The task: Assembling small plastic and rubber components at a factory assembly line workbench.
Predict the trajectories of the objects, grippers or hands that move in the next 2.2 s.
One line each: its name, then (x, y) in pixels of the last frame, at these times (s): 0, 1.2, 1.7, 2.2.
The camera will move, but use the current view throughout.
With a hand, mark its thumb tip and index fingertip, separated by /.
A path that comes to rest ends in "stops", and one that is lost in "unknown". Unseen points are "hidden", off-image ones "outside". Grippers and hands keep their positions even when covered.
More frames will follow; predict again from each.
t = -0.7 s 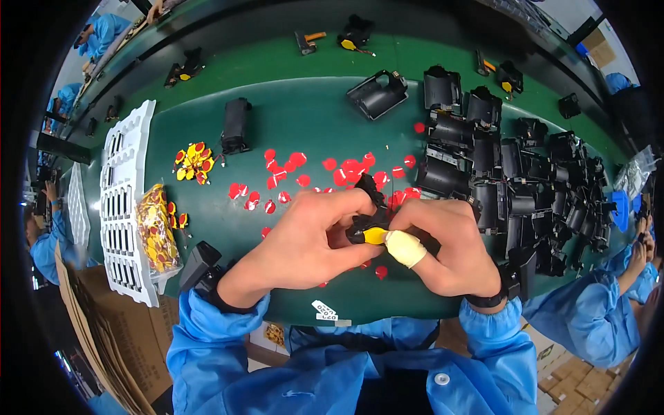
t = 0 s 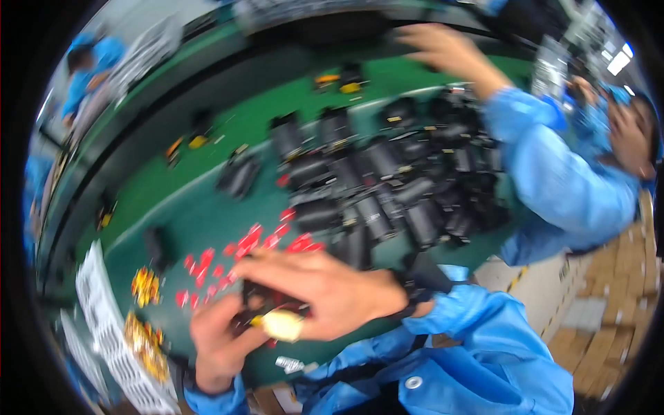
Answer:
black plastic housing: (270, 303) (263, 295) (264, 294) (257, 293)
left hand: (271, 325)/(256, 306) (255, 329)/(249, 309) (245, 318)/(240, 302) (228, 317)/(237, 298)

